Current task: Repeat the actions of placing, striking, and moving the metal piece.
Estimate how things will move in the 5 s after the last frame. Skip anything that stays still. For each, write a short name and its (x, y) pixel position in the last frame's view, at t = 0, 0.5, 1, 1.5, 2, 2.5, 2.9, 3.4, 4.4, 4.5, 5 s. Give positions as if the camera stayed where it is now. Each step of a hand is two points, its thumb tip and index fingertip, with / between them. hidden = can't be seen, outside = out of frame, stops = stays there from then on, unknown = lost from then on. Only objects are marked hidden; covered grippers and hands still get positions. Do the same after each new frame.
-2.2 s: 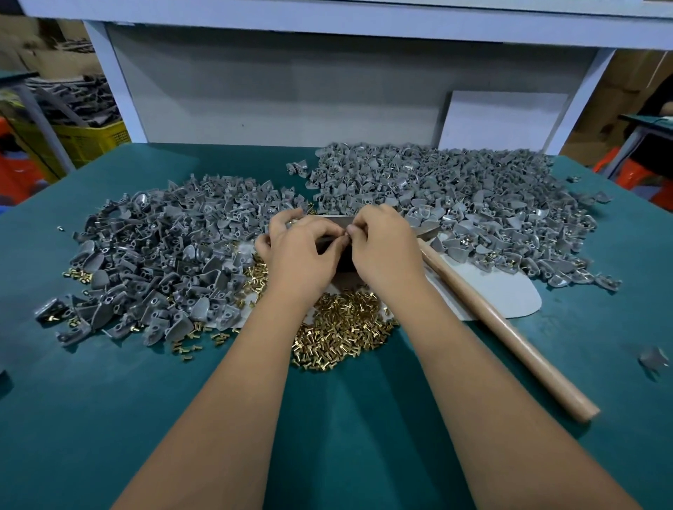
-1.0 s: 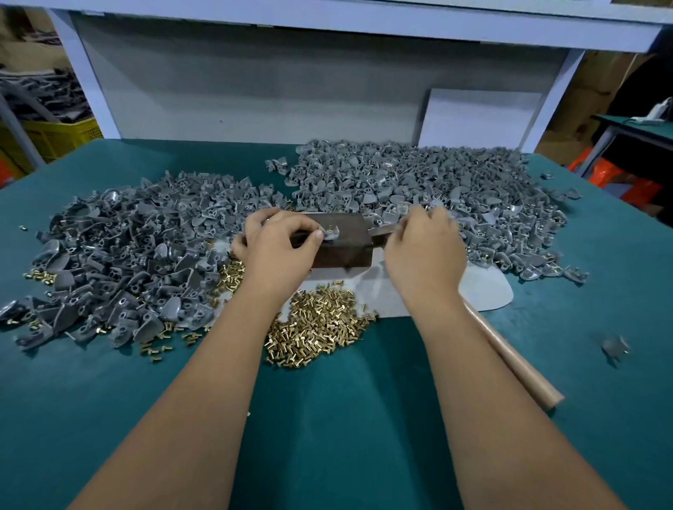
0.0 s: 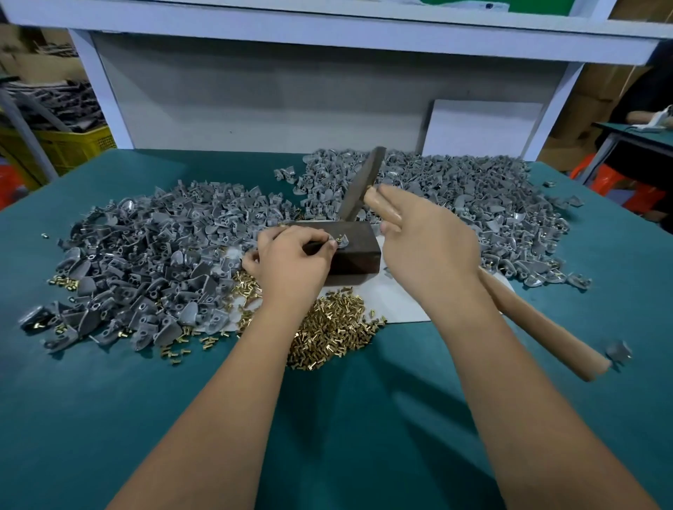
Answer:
hammer with wooden handle: (468, 269) (470, 251) (466, 276) (457, 279) (462, 300) (470, 316) stops
small grey bracket piece: hidden hidden hidden hidden hidden hidden hidden (271, 232) (282, 219) (293, 225) (317, 241)
left hand: (333, 235)/(335, 237) (333, 234)/(330, 235) (330, 233)/(331, 234) (329, 233)/(328, 232) (324, 229)/(330, 237) (326, 230)/(332, 236) (313, 228)/(322, 221) (260, 253)/(278, 221) (277, 218)/(284, 208) (290, 219)/(294, 211) (293, 217)/(303, 215)
right hand: (389, 217)/(379, 176) (394, 199)/(376, 151) (382, 231)/(352, 185) (378, 236)/(343, 190) (425, 253)/(425, 255) (339, 237)/(344, 219) (405, 174)/(437, 153) (323, 262)/(309, 259) (312, 273)/(302, 271) (313, 275)/(306, 272) (343, 236)/(338, 236)

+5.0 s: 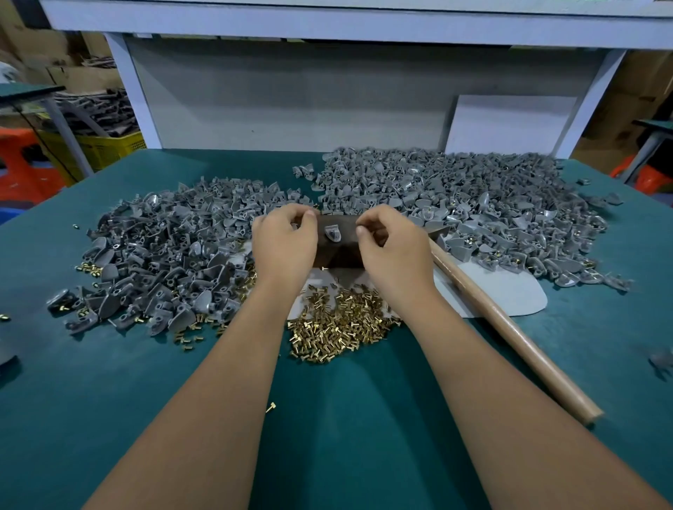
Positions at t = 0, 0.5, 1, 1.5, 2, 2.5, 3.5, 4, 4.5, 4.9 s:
hammer with wooden handle: (495, 315) (495, 315) (495, 315) (495, 315) (495, 315) (495, 315) (495, 315) (495, 315) (492, 306) (479, 263)
small grey bracket piece: (332, 232) (342, 232) (341, 233) (343, 234) (343, 233) (346, 233) (343, 233) (342, 233) (347, 232) (350, 230)
left hand: (308, 209)/(319, 207) (335, 233)/(343, 218) (335, 231)/(339, 227) (339, 231)/(341, 226) stops
right hand: (359, 229)/(354, 227) (369, 224)/(359, 219) (345, 224)/(340, 222) (345, 222)/(339, 223) (346, 225)/(339, 228) (356, 214)/(343, 214) (346, 224)/(342, 228) (346, 228)/(338, 226) (437, 258)/(453, 256) (428, 206)/(437, 198)

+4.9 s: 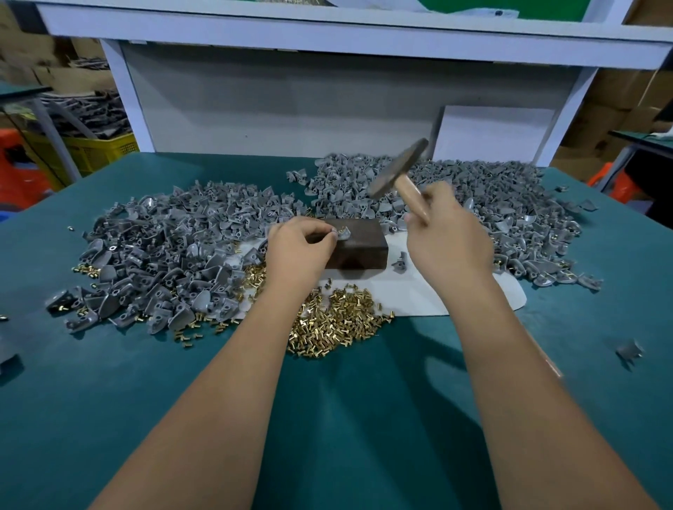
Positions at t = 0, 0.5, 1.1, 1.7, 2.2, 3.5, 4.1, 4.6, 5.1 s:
hammer with wooden handle: (463, 263) (451, 248) (459, 255) (462, 246) (475, 290) (466, 303) stops
small grey bracket piece: (343, 233) (343, 232) (343, 232) (343, 233) (343, 231) (402, 182) hidden hidden hidden
left hand: (332, 230)/(336, 228) (333, 230)/(333, 226) (333, 228)/(333, 225) (333, 230)/(331, 224) (334, 227)/(336, 225) (318, 235)/(342, 225) (258, 244)/(270, 235) (260, 252)/(275, 248) (309, 218)/(313, 208)
right hand: (416, 211)/(425, 203) (390, 202)/(377, 161) (390, 216)/(355, 173) (388, 220)/(353, 185) (428, 243)/(432, 241) (366, 230)/(387, 185) (257, 294)/(273, 282) (292, 269)/(293, 266) (344, 228)/(337, 223)

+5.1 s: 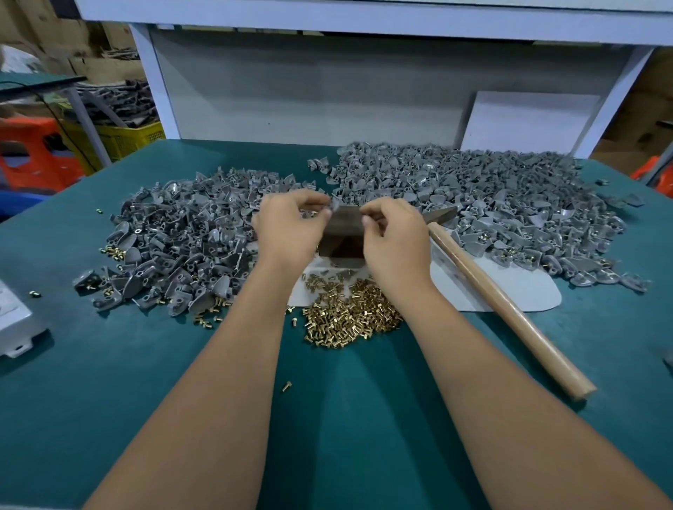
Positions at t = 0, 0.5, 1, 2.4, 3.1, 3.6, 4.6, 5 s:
hammer with wooden handle: (494, 298) (494, 298) (494, 298) (494, 298) (494, 298) (499, 295) (488, 240) (492, 261)
small grey bracket piece: (332, 205) (361, 220) (361, 221) (362, 220) (360, 220) (366, 220) stops
left hand: (332, 205)/(335, 195) (353, 215)/(356, 214) (357, 212)/(361, 211) (357, 213)/(362, 212) (359, 213)/(362, 213) (357, 213)/(359, 209) (358, 212)/(360, 213) (357, 213)/(359, 216)
right hand: (367, 216)/(359, 211) (368, 209)/(366, 208) (371, 212)/(363, 216) (366, 213)/(363, 218) (366, 213)/(360, 216) (448, 252)/(464, 241) (433, 191)/(419, 144) (420, 216)/(401, 170)

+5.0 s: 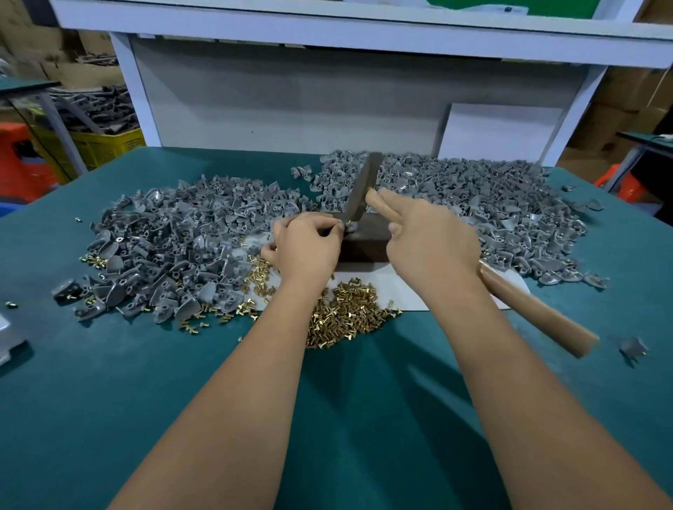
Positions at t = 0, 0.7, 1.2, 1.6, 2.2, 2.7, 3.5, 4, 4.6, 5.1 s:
hammer with wooden handle: (465, 261) (460, 253) (474, 286) (472, 296) stops
right hand: (399, 220)/(381, 177) (395, 217)/(374, 176) (428, 242)/(430, 250) (354, 216)/(349, 214) (355, 220)/(352, 221) (355, 215)/(354, 219) (357, 221)/(352, 224) (363, 219)/(351, 223) (355, 216)/(350, 221) (355, 219)/(350, 223)

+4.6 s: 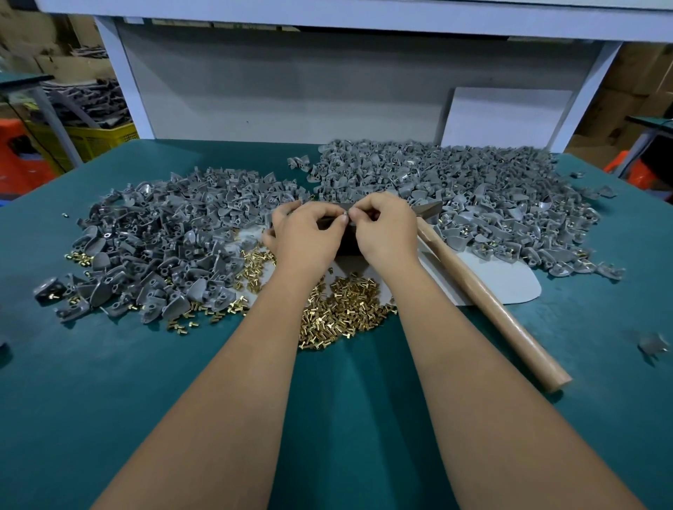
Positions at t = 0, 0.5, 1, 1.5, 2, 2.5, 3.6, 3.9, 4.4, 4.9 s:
hammer with wooden handle: (478, 291) (478, 291) (477, 284) (473, 240) (472, 253) (476, 247) (484, 233) (485, 231) (478, 281) (478, 290)
right hand: (354, 209)/(348, 214) (353, 212)/(348, 216) (423, 232)/(440, 223) (426, 192)/(439, 182) (399, 205)/(376, 169) (401, 205)/(366, 159) (416, 191)/(385, 137) (411, 193)/(380, 157) (427, 234)/(429, 233) (355, 212)/(360, 205)

